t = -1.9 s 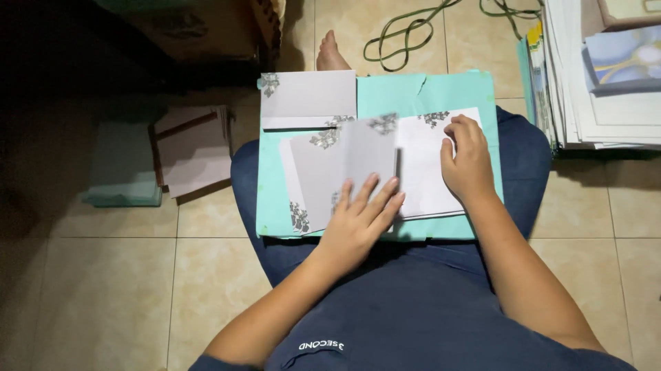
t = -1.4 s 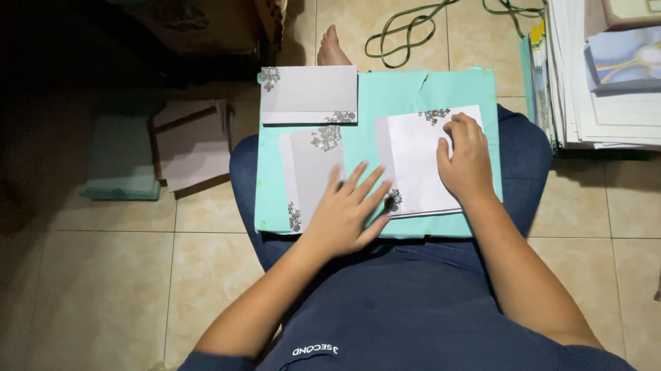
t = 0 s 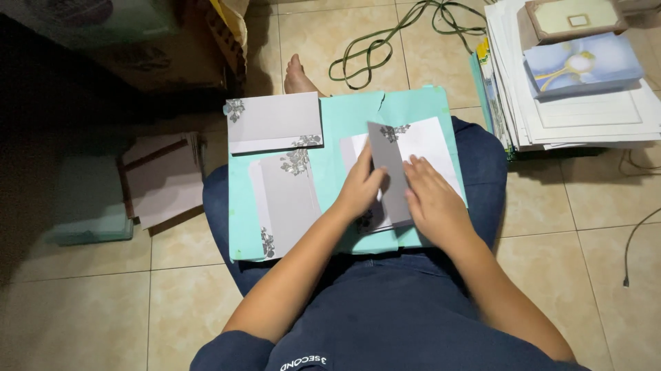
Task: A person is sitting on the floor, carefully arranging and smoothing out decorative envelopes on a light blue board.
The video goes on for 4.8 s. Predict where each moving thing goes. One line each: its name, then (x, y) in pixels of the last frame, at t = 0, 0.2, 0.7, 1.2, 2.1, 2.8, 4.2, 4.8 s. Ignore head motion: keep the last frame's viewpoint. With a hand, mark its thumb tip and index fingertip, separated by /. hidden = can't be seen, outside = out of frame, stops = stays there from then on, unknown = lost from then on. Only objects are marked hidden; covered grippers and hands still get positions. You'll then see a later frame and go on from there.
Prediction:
grey floral folding card: (388, 180) (384, 182) (381, 182) (381, 183) (384, 184) (386, 181) (382, 181) (368, 191)
left hand: (384, 172)/(378, 136) (378, 169)/(355, 126) (393, 161)/(389, 133) (391, 160)/(386, 132) (391, 155)/(391, 130) (394, 150)/(392, 123) (404, 168)/(399, 137) (377, 231)/(400, 207)
right hand: (409, 190)/(406, 164) (410, 194)/(403, 166) (412, 177)/(398, 149) (415, 193)/(399, 167) (406, 171)/(397, 143) (411, 183)/(402, 155) (421, 206)/(409, 178) (425, 188)/(416, 184)

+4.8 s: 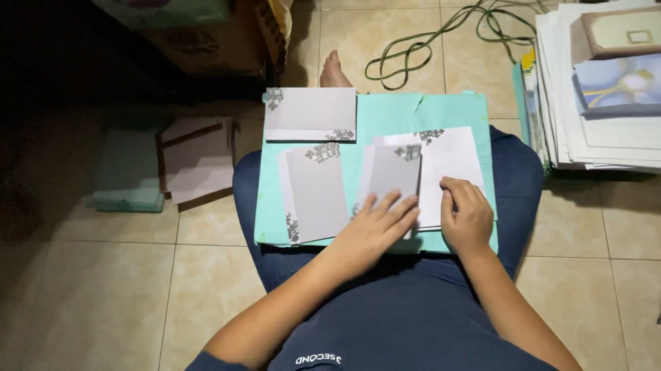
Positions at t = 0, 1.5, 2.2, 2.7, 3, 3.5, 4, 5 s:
grey floral folding card: (390, 188) (310, 190) stops
grey floral folding card: (434, 175) (408, 180) stops
left hand: (396, 229)/(422, 207) (412, 161)/(387, 126) (415, 165)/(419, 134) (412, 162)/(410, 130) (419, 152)/(419, 124) (414, 154)/(414, 124) (425, 181)/(426, 151) (425, 144)/(418, 118)
right hand: (448, 190)/(439, 185) (430, 198)/(423, 180) (433, 173)/(422, 145) (435, 179)/(422, 149) (432, 175)/(426, 145) (429, 154)/(419, 126) (434, 184)/(429, 155) (441, 210)/(429, 181)

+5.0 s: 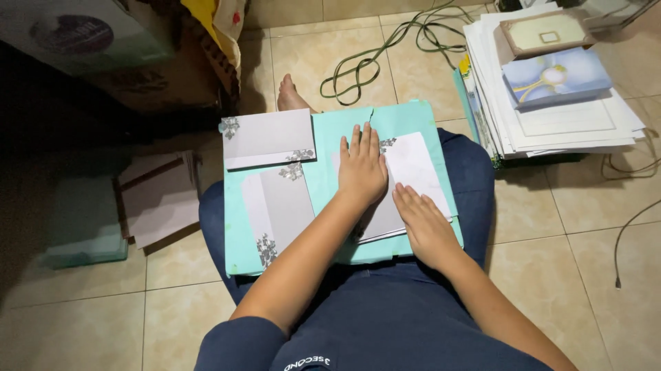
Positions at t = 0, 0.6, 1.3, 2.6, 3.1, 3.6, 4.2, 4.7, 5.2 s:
grey floral folding card: (372, 193) (371, 197) (371, 193) (285, 211) stops
grey floral folding card: (413, 165) (413, 165) (413, 165) (413, 165) (413, 165) (407, 175) (405, 174) (385, 181) (376, 187)
left hand: (383, 156)/(373, 132) (377, 157)/(368, 131) (379, 166)/(371, 140) (317, 245)/(327, 218) (387, 204)/(389, 173) (402, 206)/(391, 169) (407, 179)/(389, 163) (378, 181)/(372, 153) (383, 171)/(380, 143)
right hand: (406, 216)/(392, 190) (403, 211)/(391, 183) (401, 196)/(384, 173) (410, 192)/(405, 182) (404, 197)/(431, 170) (430, 189)/(440, 173) (423, 195)/(414, 193) (393, 191)/(390, 163) (399, 193)/(384, 170)

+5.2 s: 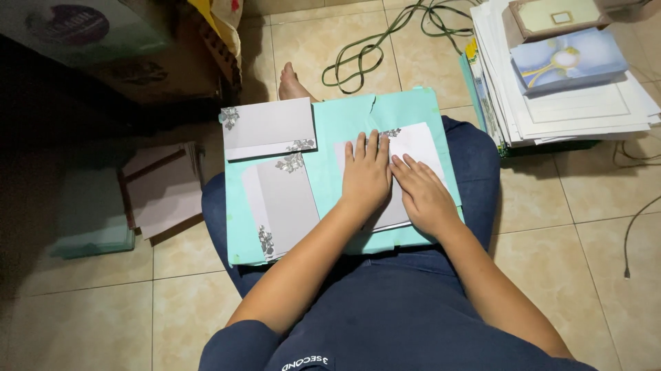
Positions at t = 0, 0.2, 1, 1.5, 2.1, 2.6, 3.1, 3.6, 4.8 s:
right hand: (404, 187)/(388, 164) (409, 199)/(392, 174) (401, 173)/(389, 145) (408, 192)/(396, 165) (413, 208)/(399, 180) (410, 203)/(392, 176) (398, 169)/(387, 142) (402, 180)/(392, 153) (402, 178)/(394, 151)

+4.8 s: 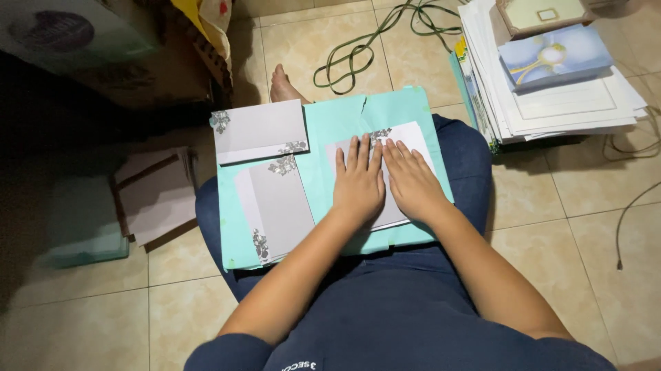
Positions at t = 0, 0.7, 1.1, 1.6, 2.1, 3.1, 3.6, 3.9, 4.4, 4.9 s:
left hand: (380, 171)/(378, 144) (378, 162)/(368, 133) (380, 163)/(370, 134) (377, 163)/(369, 137) (372, 153)/(363, 130) (372, 152)/(363, 128) (380, 175)/(372, 145) (380, 171)/(370, 143) (380, 171)/(372, 143) (404, 238)/(405, 183)
right hand: (393, 175)/(384, 148) (391, 165)/(382, 137) (397, 176)/(386, 151) (403, 202)/(392, 174) (400, 204)/(389, 176) (397, 186)/(385, 161) (387, 157)/(376, 133) (399, 190)/(387, 163) (402, 196)/(392, 169) (405, 155)/(392, 134)

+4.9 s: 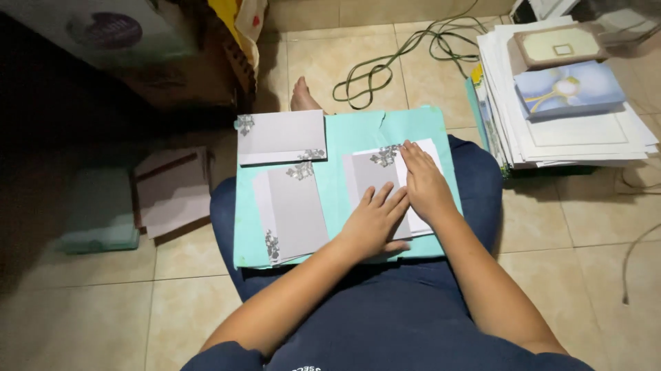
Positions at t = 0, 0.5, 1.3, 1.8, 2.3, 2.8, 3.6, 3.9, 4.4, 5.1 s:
grey floral folding card: (378, 194) (288, 209) stops
grey floral folding card: (413, 185) (413, 185) (413, 185) (415, 180) (411, 175) (394, 196) (386, 198) stops
left hand: (405, 248)/(410, 195) (308, 257)/(325, 230) (406, 204)/(401, 171) (416, 189)/(400, 169) (400, 196)/(395, 171) (389, 186)/(391, 152) (384, 175)/(384, 146) (385, 172)/(391, 145) (381, 166)/(381, 140) (388, 168)/(387, 145)
right hand: (412, 168)/(401, 148) (403, 171)/(403, 150) (427, 201)/(446, 182) (418, 208)/(415, 186) (410, 219)/(408, 196) (413, 210)/(403, 186) (404, 176)/(391, 150) (412, 207)/(400, 180) (404, 179)/(393, 153) (412, 213)/(394, 186)

